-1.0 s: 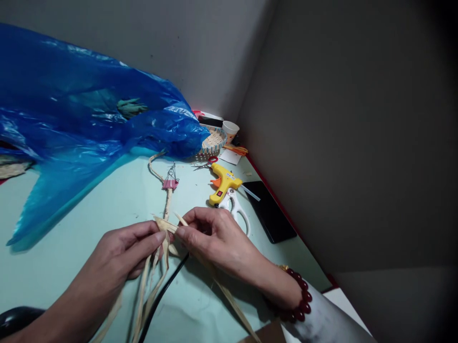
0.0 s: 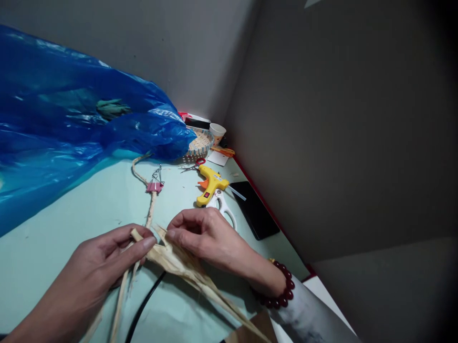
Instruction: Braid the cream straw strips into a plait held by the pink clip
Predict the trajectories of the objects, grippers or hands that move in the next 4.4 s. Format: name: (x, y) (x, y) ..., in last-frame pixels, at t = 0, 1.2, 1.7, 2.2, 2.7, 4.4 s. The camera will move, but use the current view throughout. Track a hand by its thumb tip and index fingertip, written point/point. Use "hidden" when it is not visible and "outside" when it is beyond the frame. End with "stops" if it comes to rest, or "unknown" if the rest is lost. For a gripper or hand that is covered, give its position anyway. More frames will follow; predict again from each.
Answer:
wide cream husk strip: (188, 270) (159, 269) (159, 269) (162, 277) (163, 281) (260, 179)
left hand: (158, 235)/(155, 246) (163, 251)/(166, 232) (163, 249)/(167, 236) (163, 246)/(169, 234) (161, 249)/(166, 236) (153, 230)/(160, 241)
right hand: (166, 234)/(169, 244) (161, 235)/(160, 240) (157, 242)/(160, 244) (158, 246)/(166, 249) (159, 245)/(166, 249) (253, 184)/(253, 178)

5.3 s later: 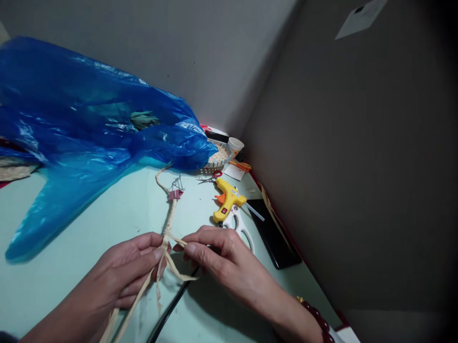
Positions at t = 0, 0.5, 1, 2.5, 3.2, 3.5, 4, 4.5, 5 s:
cream straw plait: (166, 236) (164, 235) (166, 234) (169, 241) (169, 241) (170, 245) (169, 242) (172, 240) (168, 245)
right hand: (185, 245)/(174, 265) (189, 257)/(182, 262) (187, 248)/(187, 258) (182, 274)/(177, 287) (184, 286)/(170, 284) (185, 295)/(163, 283) (172, 279)/(181, 297) (183, 272)/(185, 290) (177, 274)/(179, 289)

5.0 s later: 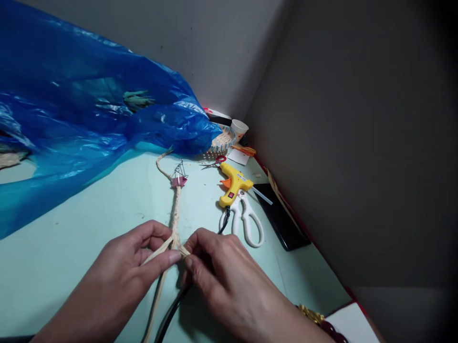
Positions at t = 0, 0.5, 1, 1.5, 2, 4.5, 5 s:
cream straw plait: (175, 231) (174, 228) (168, 232) (170, 230) (172, 229) (168, 224) (175, 220)
left hand: (191, 256)/(173, 245) (186, 252)/(172, 239) (189, 251)/(164, 256) (178, 251)/(167, 255) (184, 240)/(166, 254) unknown
right hand: (187, 259)/(189, 273) (181, 250)/(185, 264) (173, 248)/(175, 267) (174, 243)/(180, 262) (177, 254)/(176, 267) (169, 234)/(169, 254) (176, 231)/(181, 258)

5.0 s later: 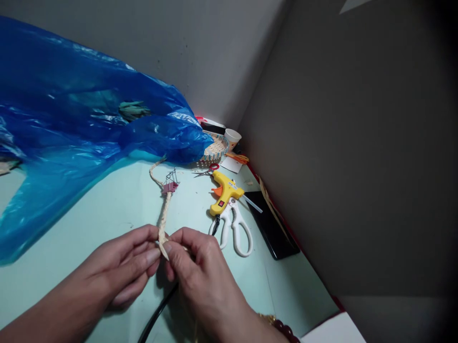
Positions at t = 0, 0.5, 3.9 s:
cream straw plait: (162, 231) (160, 230) (153, 235)
right hand: (162, 242)/(166, 269) (163, 254)/(163, 268) (147, 253)/(154, 271)

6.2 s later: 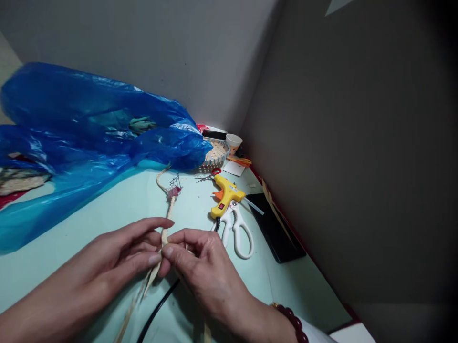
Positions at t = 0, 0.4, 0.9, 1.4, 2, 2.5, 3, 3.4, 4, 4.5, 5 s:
cream straw plait: (165, 234) (165, 234) (163, 237) (162, 236) (158, 247) (158, 254) (159, 244) (165, 233) stops
left hand: (162, 248)/(164, 224) (170, 250)/(163, 239) unknown
right hand: (161, 249)/(157, 275) (166, 247)/(162, 266) (165, 250)/(164, 272) (164, 251)/(163, 275) (159, 256)/(166, 274) (159, 252)/(165, 274) (157, 255)/(165, 276) (157, 252)/(165, 269) (169, 255)/(170, 245) (174, 249)/(171, 247) (175, 264)/(171, 246)

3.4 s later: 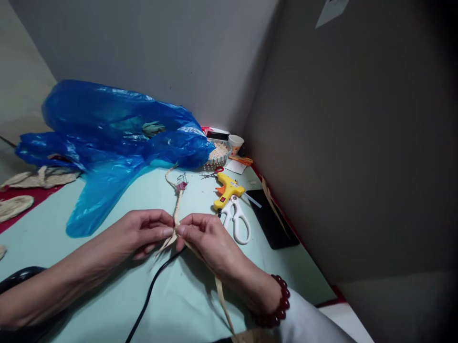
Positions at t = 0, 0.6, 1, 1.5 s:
left hand: (181, 226)/(176, 233) (186, 225)/(182, 226) (181, 226)/(182, 226) (181, 221)/(181, 219)
right hand: (170, 229)/(177, 243) (179, 235)/(179, 227) (183, 230)/(181, 229) (184, 242)/(180, 228)

